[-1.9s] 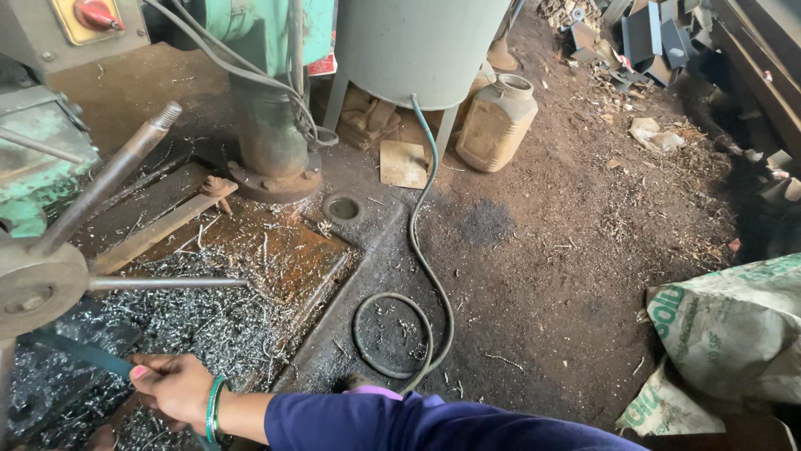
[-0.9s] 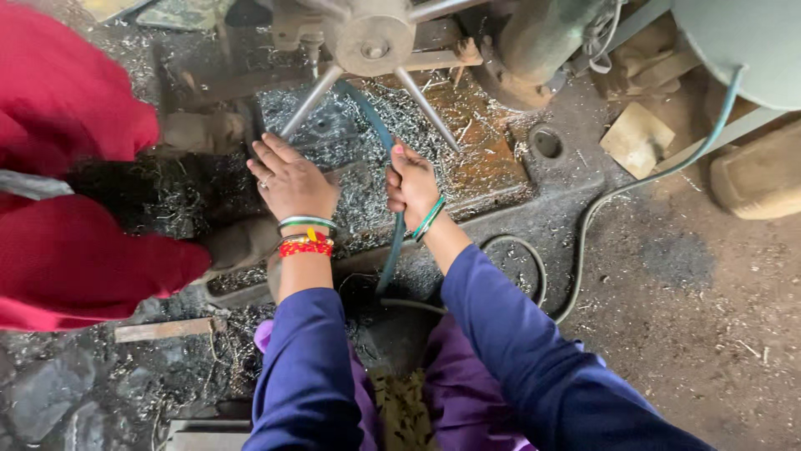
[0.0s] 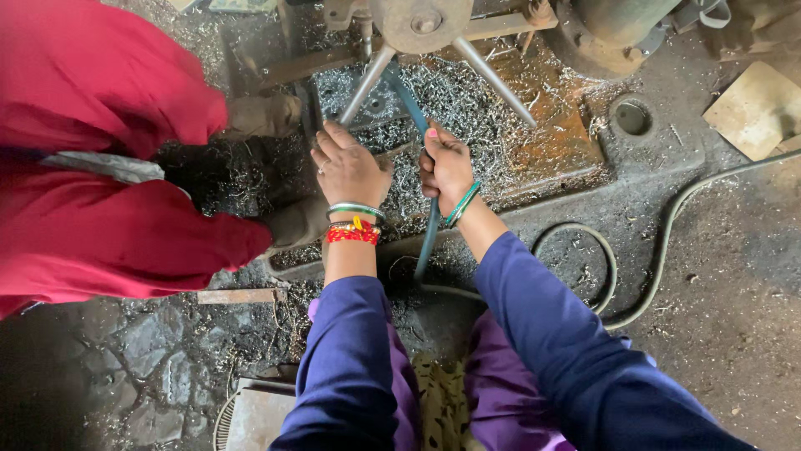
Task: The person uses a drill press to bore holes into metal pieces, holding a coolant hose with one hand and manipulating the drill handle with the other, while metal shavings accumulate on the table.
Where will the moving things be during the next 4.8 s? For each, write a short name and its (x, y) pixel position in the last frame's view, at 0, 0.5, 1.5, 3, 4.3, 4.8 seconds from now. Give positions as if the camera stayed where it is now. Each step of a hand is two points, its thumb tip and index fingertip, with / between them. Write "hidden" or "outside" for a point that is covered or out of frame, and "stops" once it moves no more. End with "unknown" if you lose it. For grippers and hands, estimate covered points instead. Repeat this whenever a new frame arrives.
spoked steel drill press feed handle: (424, 19) (427, 30) (429, 18) (428, 51) (430, 15) (428, 17)
right hand: (430, 130)/(427, 117) (433, 130)/(425, 118) (441, 128)/(435, 116) (437, 128)/(427, 117) (441, 124)/(433, 125) (441, 126)/(439, 133)

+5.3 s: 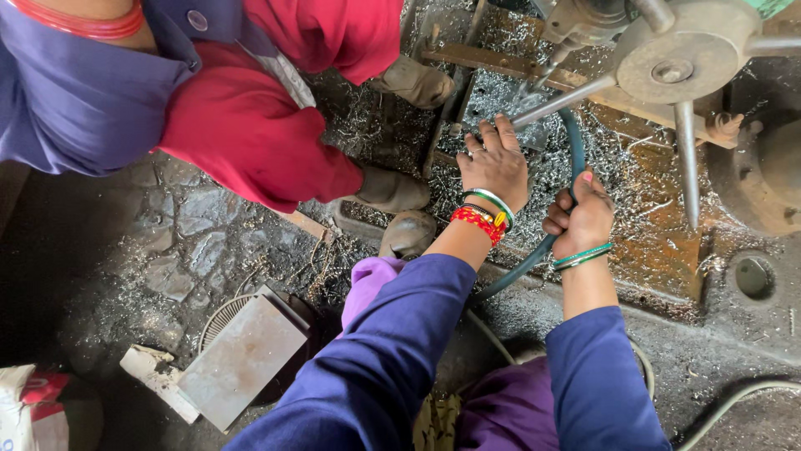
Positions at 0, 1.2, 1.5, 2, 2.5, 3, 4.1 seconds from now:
spoked steel drill press feed handle: (672, 69) (672, 65) (671, 66) (657, 86) (695, 172) (702, 138) (713, 173)
right hand: (588, 173)/(579, 178) (590, 170)/(579, 164) (589, 171)/(578, 163) (585, 171)/(578, 177) (590, 168)/(580, 157) (593, 165)/(582, 154) (600, 167)/(586, 159)

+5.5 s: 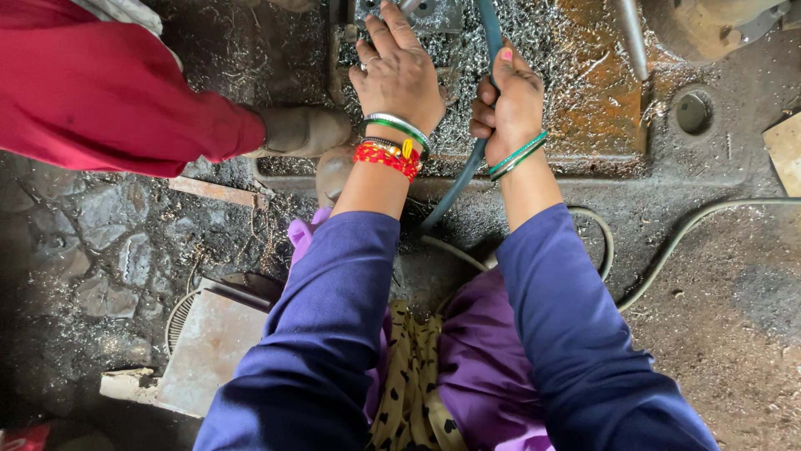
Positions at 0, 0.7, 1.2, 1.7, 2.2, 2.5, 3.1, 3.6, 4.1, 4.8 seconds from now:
blue-green coolant hose: (496, 68) (503, 61) (500, 61) (490, 63) (482, 61) (476, 61) (475, 57) (482, 60) (490, 58) (497, 59)
spoked steel drill press feed handle: (632, 31) outside outside outside outside outside outside outside outside outside
left hand: (423, 71)/outside (434, 78)/(380, 1) (441, 88)/(380, 3) (415, 62)/(370, 3) (410, 58)/(366, 7) (409, 56)/(364, 5) (411, 54)/(361, 4) (408, 61)/(363, 9) (419, 76)/(369, 24) (439, 77)/(385, 20)
right hand: (507, 48)/(492, 41) (511, 44)/(502, 56) (506, 45)/(499, 57) (497, 54)/(491, 59) (489, 52)/(485, 66) (483, 51)/(473, 58) (483, 45)/(478, 60) (489, 49)/(484, 66) (492, 54)/(496, 68) (499, 52)/(499, 68)

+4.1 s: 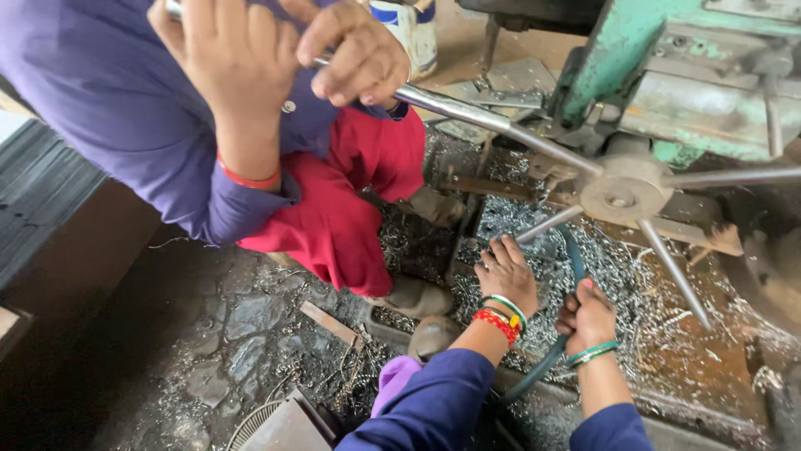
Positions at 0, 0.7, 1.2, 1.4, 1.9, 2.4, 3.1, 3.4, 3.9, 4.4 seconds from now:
spoked steel drill press feed handle: (621, 198) (631, 200) (636, 202) (639, 200) (652, 208) (659, 201) (643, 200) stops
left hand: (523, 276)/(499, 235) (538, 282)/(510, 237) (538, 279)/(515, 231) (539, 275)/(517, 230) (533, 262)/(517, 227) stops

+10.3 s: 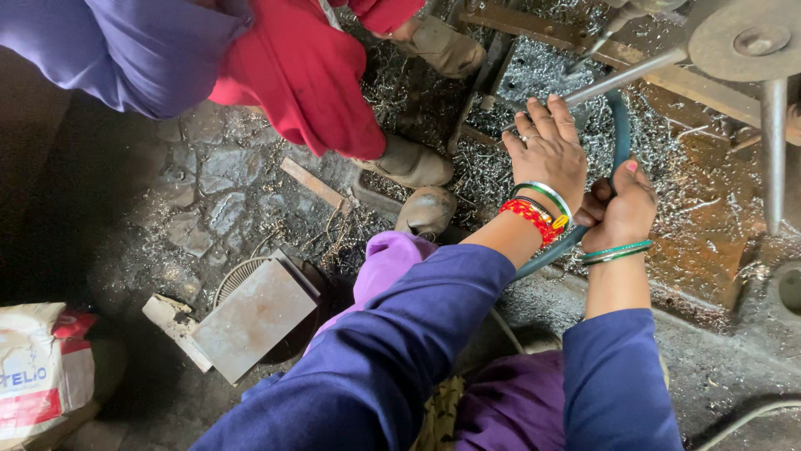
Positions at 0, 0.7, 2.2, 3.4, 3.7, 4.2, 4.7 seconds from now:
spoked steel drill press feed handle: (761, 39) (718, 65) (748, 40) (760, 40) (759, 39) (766, 44) (757, 44)
left hand: (568, 151)/(547, 94) (552, 138)/(537, 84) (565, 150)/(545, 93) (574, 164)/(548, 91) (577, 175)/(547, 98) (581, 181)/(553, 97) (571, 151)/(547, 95)

